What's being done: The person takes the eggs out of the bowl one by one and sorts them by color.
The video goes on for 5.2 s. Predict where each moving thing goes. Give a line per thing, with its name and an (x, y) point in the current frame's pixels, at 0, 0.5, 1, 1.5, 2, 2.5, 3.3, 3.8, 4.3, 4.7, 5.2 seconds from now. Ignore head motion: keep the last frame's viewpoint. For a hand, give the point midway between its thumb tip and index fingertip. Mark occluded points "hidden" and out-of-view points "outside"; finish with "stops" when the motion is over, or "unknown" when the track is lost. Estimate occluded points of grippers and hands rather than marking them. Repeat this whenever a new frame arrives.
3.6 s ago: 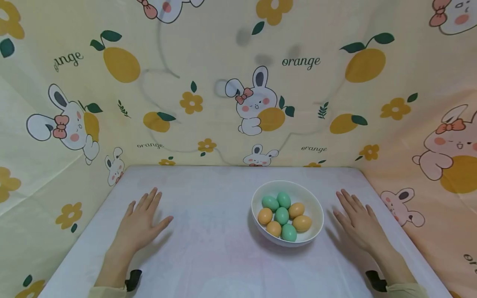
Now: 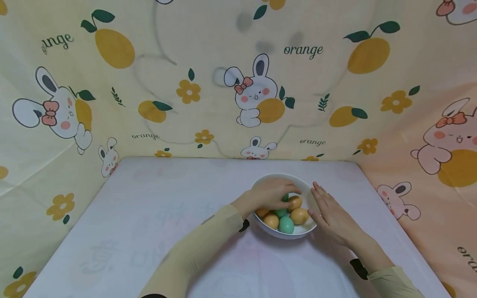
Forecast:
orange egg: (295, 203) (295, 204) (295, 204) (295, 202) (295, 199) (291, 191) (263, 178) (238, 180) (215, 184) (196, 188) (181, 193)
left hand: (303, 199) (305, 204) (304, 206) (304, 204) (304, 199) (300, 191) (270, 178) (246, 180) (223, 185) (206, 187) (191, 193)

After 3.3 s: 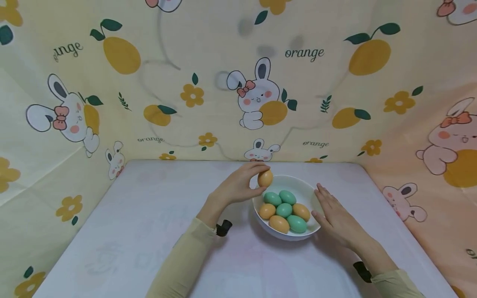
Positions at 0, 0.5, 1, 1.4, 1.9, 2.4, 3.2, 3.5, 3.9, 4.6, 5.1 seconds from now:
orange egg: (265, 179) (241, 181) (218, 185) (200, 189) (185, 195) (180, 195) stops
left hand: (273, 179) (249, 182) (226, 186) (210, 189) (195, 194) (189, 196) (189, 194) (195, 187) (210, 183) (246, 183) (268, 186)

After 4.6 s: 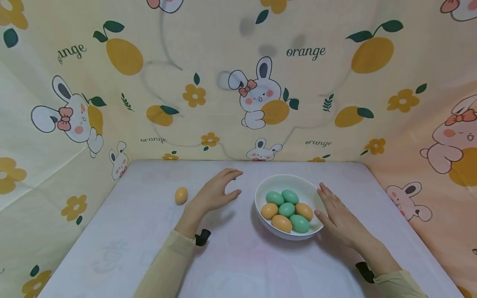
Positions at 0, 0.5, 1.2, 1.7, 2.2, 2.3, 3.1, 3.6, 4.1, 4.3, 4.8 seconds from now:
orange egg: (303, 212) (303, 212) (303, 212) (303, 212) (305, 212) (305, 212) (303, 211) (303, 207) (300, 202) (296, 198) (281, 192)
left hand: (248, 182) (271, 186) (302, 198) (312, 207) (317, 211) (316, 211) (314, 211) (313, 207) (309, 201) (305, 198) (290, 192)

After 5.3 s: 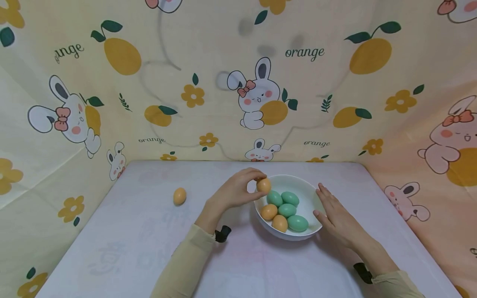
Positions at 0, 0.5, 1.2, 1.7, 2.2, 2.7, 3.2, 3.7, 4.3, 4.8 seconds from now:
orange egg: (264, 185) (245, 184) (216, 185) (201, 192) (194, 194) stops
left hand: (271, 187) (253, 185) (224, 187) (210, 191) (203, 193) (202, 195) (202, 195) (202, 192) (216, 182) (238, 181)

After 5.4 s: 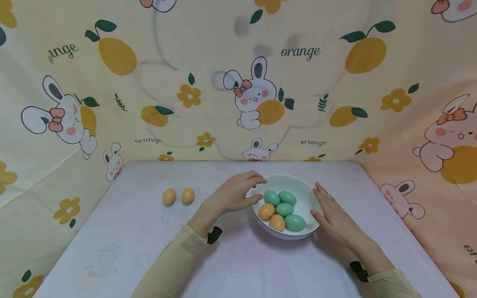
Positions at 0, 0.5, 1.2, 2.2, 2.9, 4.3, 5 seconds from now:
orange egg: (277, 223) (277, 223) (277, 222) (279, 221) (280, 213) (246, 183) (218, 183)
left hand: (271, 190) (286, 211) (287, 222) (287, 222) (288, 215) (255, 184) (229, 184)

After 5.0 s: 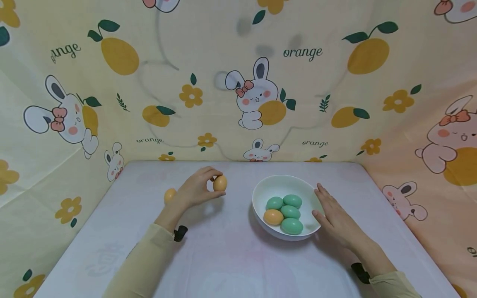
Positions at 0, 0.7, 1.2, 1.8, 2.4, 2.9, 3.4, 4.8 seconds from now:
orange egg: (220, 184) (205, 191) (201, 194) stops
left hand: (230, 185) (215, 191) (212, 194) (211, 195) (211, 195) (214, 188) (229, 182) (285, 207)

